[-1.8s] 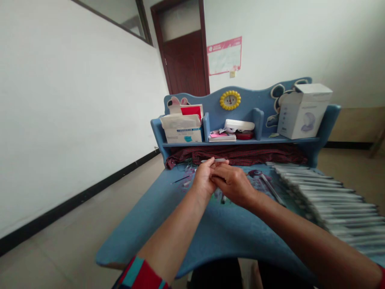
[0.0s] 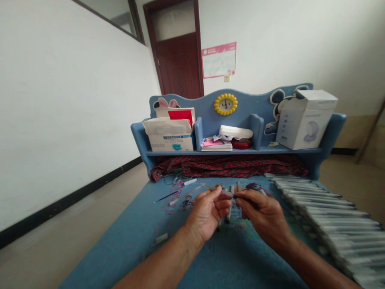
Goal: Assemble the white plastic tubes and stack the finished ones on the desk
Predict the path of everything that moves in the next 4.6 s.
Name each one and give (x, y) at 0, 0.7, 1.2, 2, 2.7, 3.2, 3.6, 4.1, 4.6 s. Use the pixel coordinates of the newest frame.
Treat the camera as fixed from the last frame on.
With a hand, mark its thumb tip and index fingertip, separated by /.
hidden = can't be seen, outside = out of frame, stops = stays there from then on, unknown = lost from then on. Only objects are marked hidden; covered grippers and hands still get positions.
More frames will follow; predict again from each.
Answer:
left hand: (221, 189)/(225, 191) (223, 190)/(227, 194) (223, 191)/(229, 196) (224, 191)/(227, 195) (225, 194)/(225, 196) stops
right hand: (238, 201)/(233, 199) (238, 203)/(233, 201) (239, 204)/(234, 203) (242, 206)/(235, 202) (239, 206)/(235, 211) (240, 209)/(236, 209) (238, 202)/(242, 225) (238, 205)/(243, 224) (238, 204)/(241, 219)

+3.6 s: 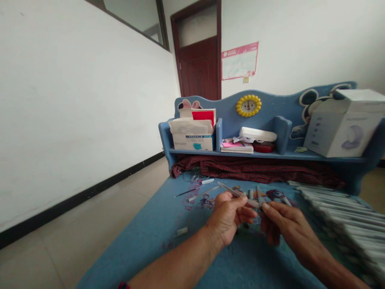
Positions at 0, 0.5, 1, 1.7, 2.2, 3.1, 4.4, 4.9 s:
translucent white pen tube: (238, 194) (238, 195) (238, 195) (236, 191) (240, 190) (239, 190) hidden (236, 203)
left hand: (248, 197)/(245, 197) (249, 197)/(245, 197) (246, 197)/(245, 197) (246, 194)/(244, 195) (252, 195)/(245, 191) (250, 192)/(245, 193) (211, 168)/(211, 164) (209, 168)/(210, 165)
right hand: (262, 204)/(264, 229) (261, 207)/(265, 228) (261, 207)/(263, 222) stops

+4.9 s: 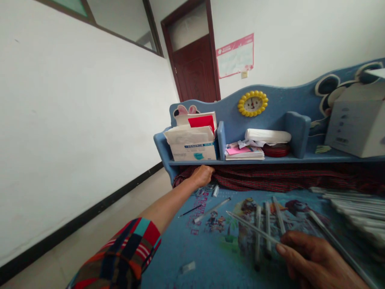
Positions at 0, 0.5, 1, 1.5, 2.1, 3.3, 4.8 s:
translucent white pen tube: (254, 228) (254, 234) (254, 241) (252, 233) (251, 251) (249, 240) (255, 263)
small translucent pen cap: (188, 267) (188, 267) (188, 267) (188, 267) (188, 267) (217, 205) (229, 238)
left hand: (216, 178)/(216, 173) (201, 182)/(209, 180) (211, 202)/(216, 203) (223, 221)/(230, 219) (230, 247)/(227, 243) (220, 210)/(218, 200) (237, 244)/(234, 242)

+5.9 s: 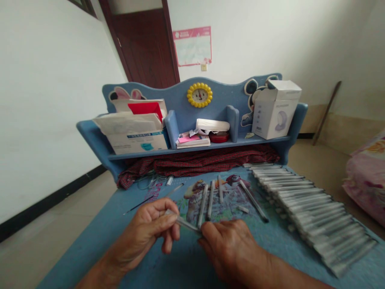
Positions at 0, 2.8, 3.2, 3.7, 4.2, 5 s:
translucent white pen tube: (186, 224) (243, 198) (243, 199) (242, 198) (241, 199) (236, 204)
small translucent pen cap: (172, 215) (230, 188) (230, 188) (230, 187) (229, 188) (223, 193)
thin black ink refill: (139, 205) hidden (170, 213) (195, 222) stops
capped white pen tube: (203, 205) (203, 205) (203, 205) (203, 205) (181, 198) (192, 186)
capped white pen tube: (211, 200) (211, 200) (211, 200) (211, 200) (189, 196) (196, 186)
left hand: (179, 215)/(177, 217) (130, 213)/(137, 213) (163, 219)/(172, 216) (187, 209)/(183, 201) (178, 211)/(179, 198) (184, 195)/(191, 192)
right hand: (206, 240)/(206, 243) (259, 223)/(258, 223) (258, 223)/(258, 224) (257, 218)/(258, 222) (256, 219)/(257, 225) (252, 218)/(253, 226)

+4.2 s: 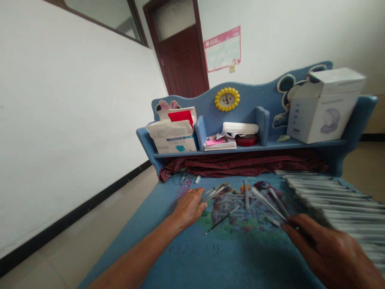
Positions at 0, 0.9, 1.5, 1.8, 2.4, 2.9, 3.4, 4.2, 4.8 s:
translucent white pen tube: (269, 206) (265, 209) (242, 240) (245, 240) (248, 234) (262, 219) (259, 220) (248, 218) (247, 211)
small translucent pen cap: (256, 192) (246, 197) (223, 233) (225, 234) (228, 225) (250, 208) (249, 209) (242, 207) (242, 203)
capped white pen tube: (208, 194) (218, 184) (271, 174) (276, 178) (261, 178) stops
capped white pen tube: (215, 193) (225, 184) (277, 177) (280, 181) (267, 183) stops
empty clear pen barrel: (247, 196) (247, 196) (247, 196) (247, 196) (242, 199) (235, 193) (220, 197) stops
left hand: (204, 205)/(206, 194) (210, 192)/(217, 190) (261, 175)/(267, 177) (262, 177)/(270, 176) (239, 199)/(245, 203) (223, 199)/(224, 201) (216, 228)/(214, 227) (223, 214)/(222, 209) (220, 203)/(220, 208)
right hand: (287, 231)/(289, 238) (282, 228)/(283, 238) (267, 255)/(274, 265) (269, 256)/(277, 269) (273, 251)/(277, 264) (280, 234)/(281, 241) (279, 238)/(282, 244) (269, 239)/(265, 234) (264, 229)/(263, 234)

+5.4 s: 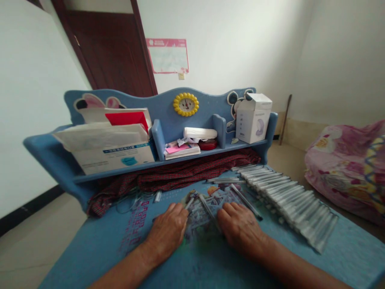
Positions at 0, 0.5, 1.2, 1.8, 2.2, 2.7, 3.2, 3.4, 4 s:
translucent white pen tube: (209, 212) (215, 220) stops
white pen tube with black end: (246, 201) (227, 199) (222, 210) (222, 220) stops
white plastic tube: hidden hidden hidden hidden hidden hidden (213, 194) (203, 212) (197, 231)
left hand: (183, 219)/(187, 222) (183, 227)/(185, 229) (192, 230)/(197, 225) (191, 233)/(196, 228) (193, 238)/(196, 232) (184, 230)/(189, 226) (188, 226)/(190, 226) (196, 225)/(197, 219) (197, 227)/(198, 227)
right hand: (223, 218)/(222, 223) (229, 221)/(228, 219) (229, 239)/(223, 235) (244, 250)/(236, 244) (235, 243)/(237, 242) (238, 209)/(240, 215) (233, 207)/(233, 214) (229, 225)/(230, 233) (227, 239)/(240, 257)

